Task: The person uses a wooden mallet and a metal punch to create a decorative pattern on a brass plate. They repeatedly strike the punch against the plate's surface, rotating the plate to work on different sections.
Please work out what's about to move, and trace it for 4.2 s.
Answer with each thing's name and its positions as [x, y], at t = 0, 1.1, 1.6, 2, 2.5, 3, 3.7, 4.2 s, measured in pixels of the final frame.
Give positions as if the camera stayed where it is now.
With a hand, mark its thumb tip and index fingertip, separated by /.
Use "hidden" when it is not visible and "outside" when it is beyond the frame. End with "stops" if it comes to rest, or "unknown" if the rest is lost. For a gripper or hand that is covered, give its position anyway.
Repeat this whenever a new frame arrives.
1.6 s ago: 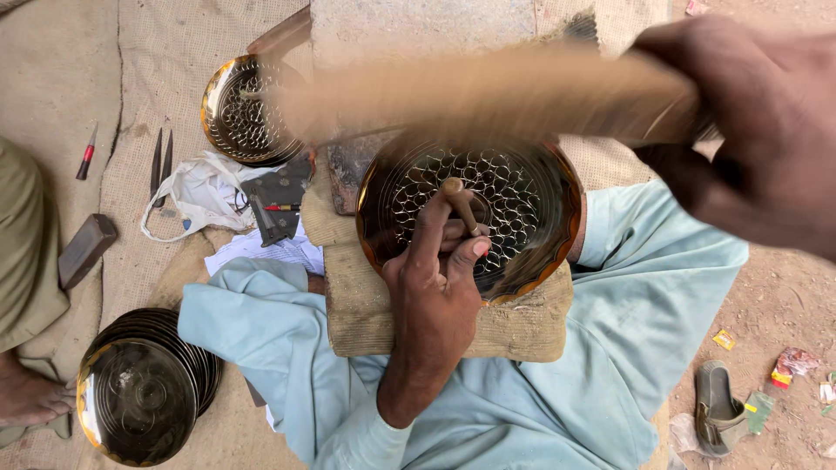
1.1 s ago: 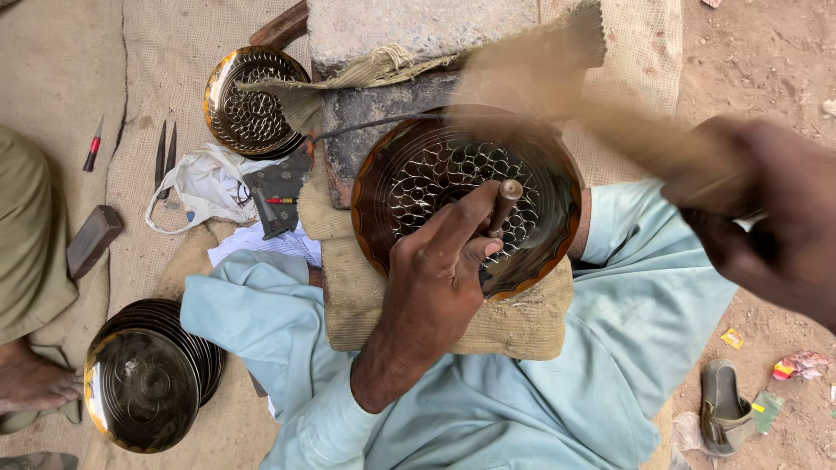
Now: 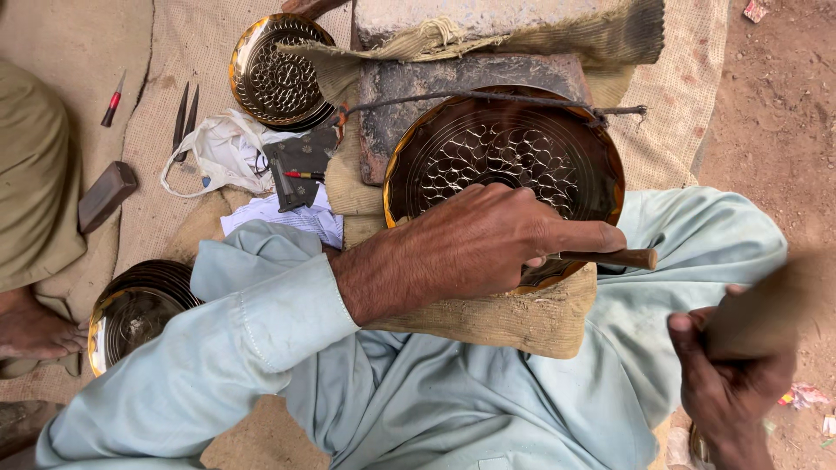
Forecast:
wooden mallet: [771, 311] [675, 181] [568, 123] [600, 91] [727, 215] [726, 248] [744, 195] [547, 97]
punch with wooden handle: [601, 257] [542, 197] [490, 184] [514, 169] [307, 185] [589, 177] [599, 180] [462, 166]
left hand: [539, 249]/[621, 240] [517, 220]/[566, 158] [506, 207]/[484, 152] [511, 212]/[507, 140] [367, 211]/[298, 153] [546, 190]/[632, 143] [509, 175]/[618, 151] [490, 182]/[458, 154]
right hand: [670, 316]/[726, 299] [716, 214]/[736, 168] [716, 107]/[705, 78] [717, 147]/[699, 87] [671, 293]/[692, 272] [656, 311]/[681, 306] [717, 240]/[770, 227] [732, 122]/[704, 59]

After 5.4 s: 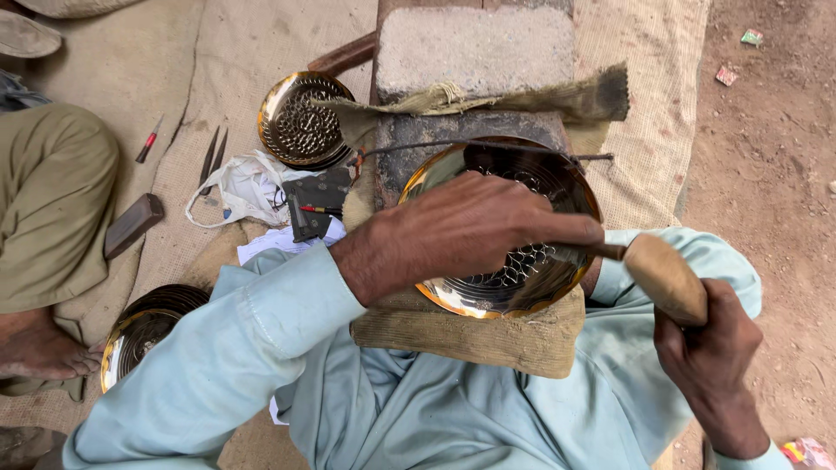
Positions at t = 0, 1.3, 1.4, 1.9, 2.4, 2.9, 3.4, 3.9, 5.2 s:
wooden mallet: [667, 278] [792, 174] [639, 146] [765, 144] [684, 148] [648, 185] [727, 170] [637, 120] [537, 113]
punch with wooden handle: [585, 248] [554, 166] [535, 181] [557, 177] [552, 191] [539, 203] [551, 199] [418, 182] [487, 177]
left hand: [520, 224]/[600, 225] [524, 197]/[567, 129] [520, 197]/[566, 130] [519, 210]/[570, 146] [520, 217]/[570, 153] [514, 218]/[577, 161] [511, 220]/[566, 163] [445, 210]/[417, 140] [492, 204]/[477, 152]
right hand: [665, 294]/[707, 292] [721, 193]/[740, 191] [723, 179]/[744, 162] [693, 189]/[719, 175] [684, 203]/[728, 173] [680, 202]/[723, 170] [671, 199]/[720, 171] [597, 218]/[625, 205] [674, 116]/[664, 54]

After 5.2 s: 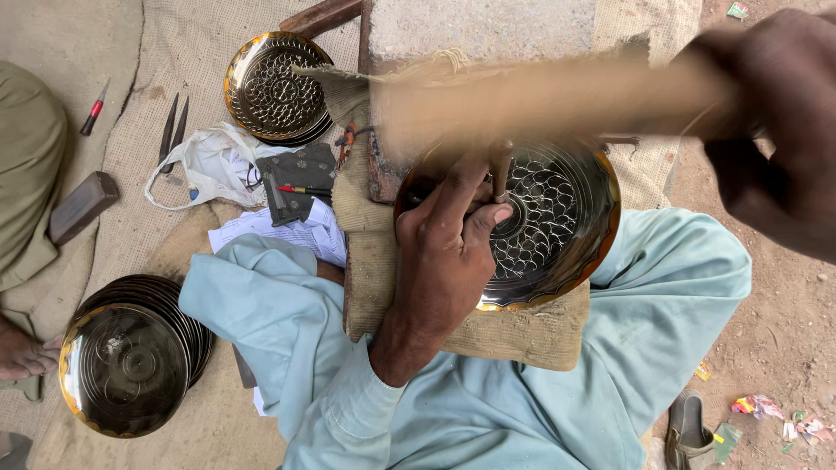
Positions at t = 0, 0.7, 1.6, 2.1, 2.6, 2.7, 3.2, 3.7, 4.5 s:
wooden mallet: [555, 104] [553, 124] [591, 73] [564, 68] [601, 31] [625, 24] [735, 87] [662, 155] [780, 108]
punch with wooden handle: [500, 174] [498, 184] [493, 151] [492, 149] [493, 157] [499, 162] [558, 161] [536, 181] [573, 171]
left hand: [501, 202]/[494, 145] [500, 209]/[491, 148] [501, 186]/[492, 115] [499, 187]/[484, 116] [501, 194]/[487, 125] [503, 197]/[493, 133] [531, 192]/[575, 118] [531, 191]/[575, 142] [524, 196]/[585, 134]
right hand: [701, 119]/[707, 52] [677, 147]/[659, 72] [697, 99]/[707, 44] [723, 97]/[695, 48] [670, 118]/[695, 11] [670, 136]/[672, 49] [703, 187]/[763, 146] [715, 201]/[762, 167] [689, 197]/[727, 165]

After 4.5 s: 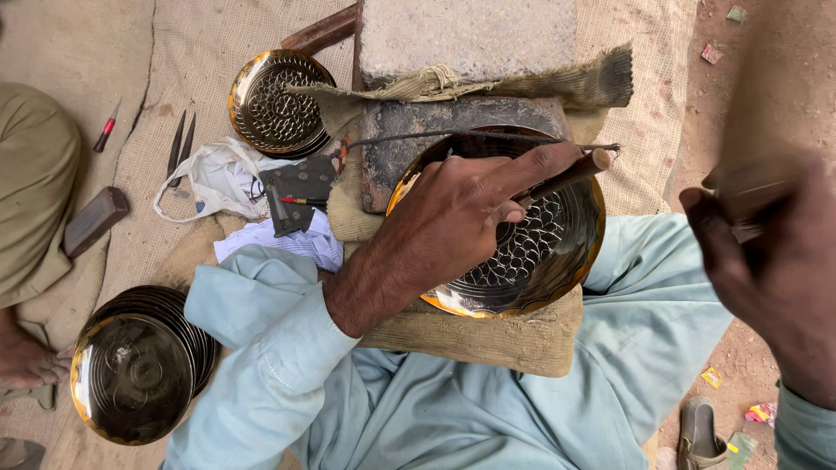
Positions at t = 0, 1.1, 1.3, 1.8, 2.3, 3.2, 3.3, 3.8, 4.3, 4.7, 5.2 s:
wooden mallet: [771, 111] [756, 153] [788, 158] [715, 102] [587, 248] [574, 91] [746, 31] [543, 98] [553, 116] stops
punch with wooden handle: [564, 178] [562, 189] [558, 193] [449, 167] [488, 132] [481, 160] [482, 147] [481, 164] [479, 178] [478, 189] [478, 186]
left hand: [518, 203]/[575, 142] [508, 217]/[569, 158] [514, 220]/[568, 162] [472, 213]/[462, 147] [484, 175]/[465, 101] [482, 186]/[476, 126] [484, 184]/[471, 125] [484, 193]/[472, 127] [484, 197]/[466, 135] [483, 203]/[469, 141] [483, 208]/[471, 149]
right hand: [684, 201]/[721, 169] [701, 214]/[733, 190] [692, 204]/[740, 185] [645, 207]/[689, 183] [566, 289]/[590, 270] [696, 108]/[703, 66] [701, 106]/[706, 60] [671, 106]/[664, 37] [720, 132]/[699, 74] [686, 119]/[703, 57] [668, 123]/[646, 80]

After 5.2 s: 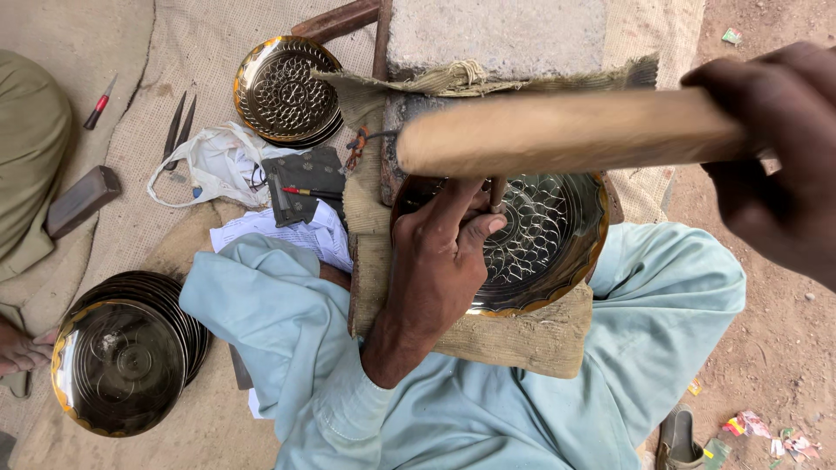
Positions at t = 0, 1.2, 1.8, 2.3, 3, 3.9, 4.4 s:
wooden mallet: [575, 132] [554, 155] [630, 181] [618, 145] [515, 163] [634, 137] [802, 152]
punch with wooden handle: [498, 192] [471, 205] [509, 194] [519, 197] [465, 222] [498, 196] [551, 198]
left hand: [499, 214]/[496, 155] [485, 227]/[469, 175] [500, 229]/[517, 156] [481, 221]/[528, 164] [481, 225]/[446, 196] [497, 221]/[495, 166] [506, 215]/[558, 168]
right hand: [684, 144]/[667, 102] [661, 200]/[667, 140] [620, 274]/[649, 232] [704, 183]/[734, 150] [676, 141]/[627, 88] [735, 169]/[749, 153] [712, 236]/[734, 237]

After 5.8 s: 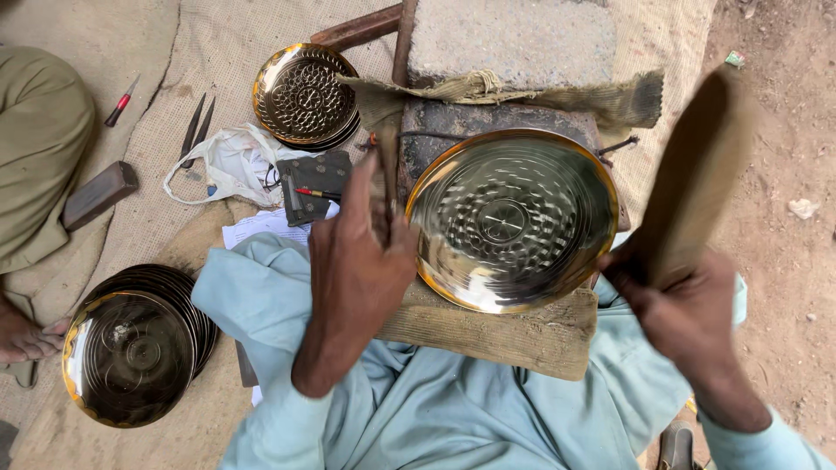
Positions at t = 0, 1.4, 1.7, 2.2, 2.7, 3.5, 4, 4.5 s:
wooden mallet: [688, 180] [572, 107] [567, 113] [651, 158] [786, 202] [668, 149] [641, 181] [771, 82]
punch with wooden handle: [389, 176] [476, 183] [481, 185] [523, 192] [577, 200] [436, 191] [539, 177] [525, 175]
left hand: [403, 219]/[380, 150] [498, 212]/[469, 165] [499, 215]/[473, 163] [511, 220]/[519, 157] [522, 215]/[579, 175] [460, 222]/[441, 159] [517, 217]/[541, 143] [508, 209]/[522, 144]
right hand: [597, 267]/[606, 262] [754, 102]/[716, 67] [735, 113]/[701, 77] [729, 189]/[755, 173] [705, 248]/[724, 250] [608, 239]/[619, 226] [649, 273]/[681, 230] [723, 151]/[732, 133]

